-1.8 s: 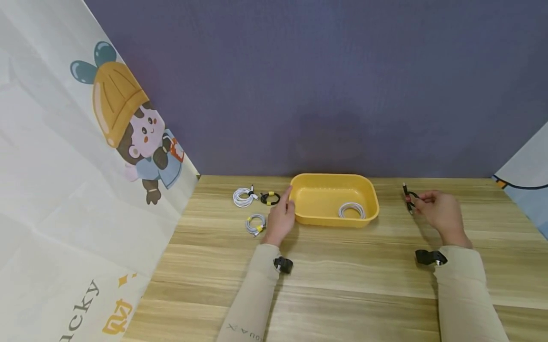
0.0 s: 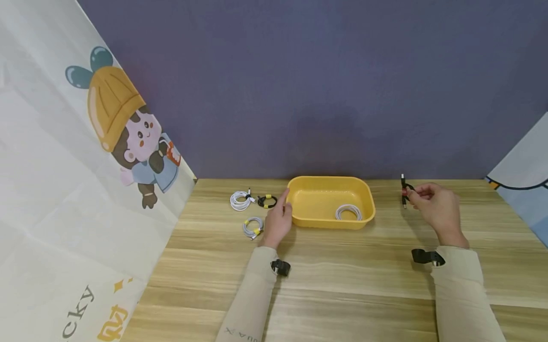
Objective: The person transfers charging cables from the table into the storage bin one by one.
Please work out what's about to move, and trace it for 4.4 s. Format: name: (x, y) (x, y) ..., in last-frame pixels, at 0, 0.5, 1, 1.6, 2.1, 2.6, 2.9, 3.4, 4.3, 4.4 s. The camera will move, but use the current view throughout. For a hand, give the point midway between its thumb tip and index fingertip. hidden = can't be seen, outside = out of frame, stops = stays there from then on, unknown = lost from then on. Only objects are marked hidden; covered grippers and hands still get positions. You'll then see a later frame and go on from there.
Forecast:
black coiled cable with red tie: (406, 192) (403, 191) (402, 189) (398, 187) (395, 186) (391, 187) (389, 187) (386, 187) (379, 187) (378, 187)
right hand: (418, 193) (415, 192) (414, 191) (409, 189) (406, 189) (401, 189) (400, 190) (398, 191) (389, 191) (388, 191)

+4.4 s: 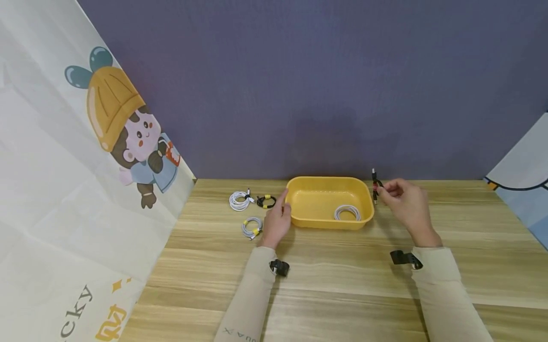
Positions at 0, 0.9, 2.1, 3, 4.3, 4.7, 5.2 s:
black coiled cable with red tie: (377, 187) (369, 190) (365, 194) (364, 196) (362, 199) stops
right hand: (386, 191) (378, 193) (374, 196) (372, 198) (370, 200) (367, 198) (364, 196)

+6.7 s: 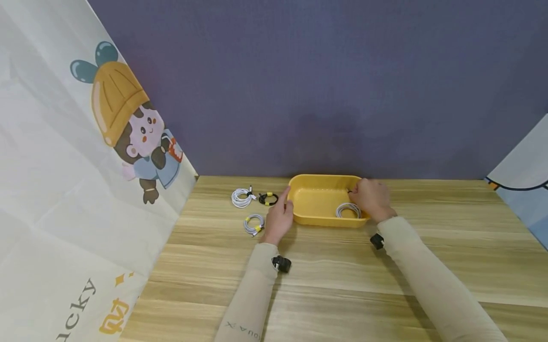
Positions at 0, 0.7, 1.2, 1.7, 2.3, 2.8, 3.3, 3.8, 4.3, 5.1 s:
black coiled cable with red tie: (354, 197) hidden hidden (358, 157) (357, 158) (350, 203) stops
left hand: (292, 193) (296, 185) (301, 174) (303, 167) (303, 166) (300, 168) (296, 179) (293, 188) (288, 197) (287, 194)
right hand: (359, 198) (356, 188) (356, 173) (355, 166) (354, 161) (363, 149) (373, 171) (373, 190) (373, 207) (373, 200)

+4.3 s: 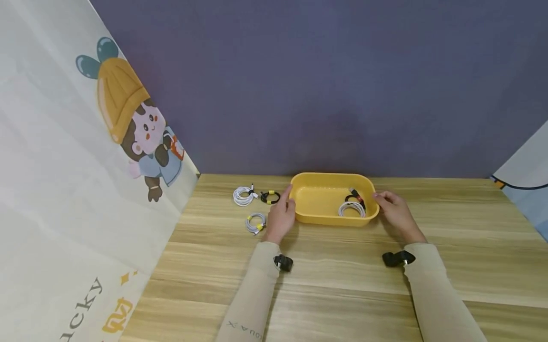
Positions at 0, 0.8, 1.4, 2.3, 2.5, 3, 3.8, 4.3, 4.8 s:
gray coiled cable with yellow tie: (257, 223) (257, 223) (257, 223) (259, 220) (259, 220) (261, 219) (267, 213) (266, 205) (269, 197)
left hand: (294, 191) (293, 187) (268, 189) (258, 214) (257, 215) (258, 215) (263, 207) (260, 201) (262, 194)

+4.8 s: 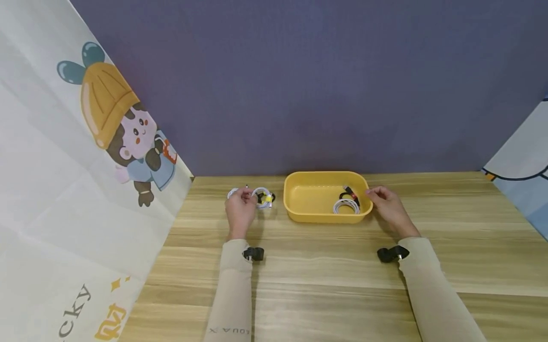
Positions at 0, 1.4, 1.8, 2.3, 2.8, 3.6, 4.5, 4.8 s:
gray coiled cable with yellow tie: (263, 198) (273, 191) (278, 190) (282, 192) (283, 192) (289, 192) (300, 197) (302, 198)
left hand: (256, 194) (266, 187) (272, 187) (275, 188) (276, 188) (282, 189) (295, 192) (297, 192)

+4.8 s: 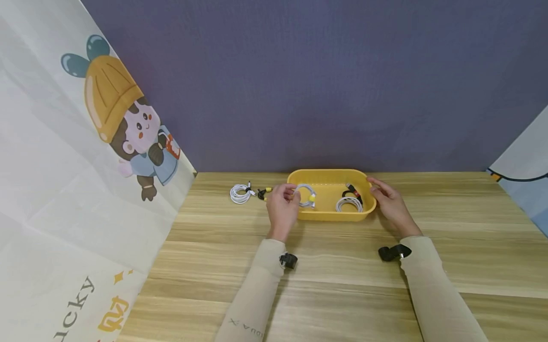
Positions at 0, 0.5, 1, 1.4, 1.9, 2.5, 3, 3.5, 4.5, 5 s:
gray coiled cable with yellow tie: (305, 196) (311, 196) (316, 196) (318, 196) (321, 199) (323, 200) (323, 203) (324, 204) stops
left hand: (300, 190) (306, 189) (311, 189) (314, 189) (317, 191) (321, 191) (324, 196) (326, 198) stops

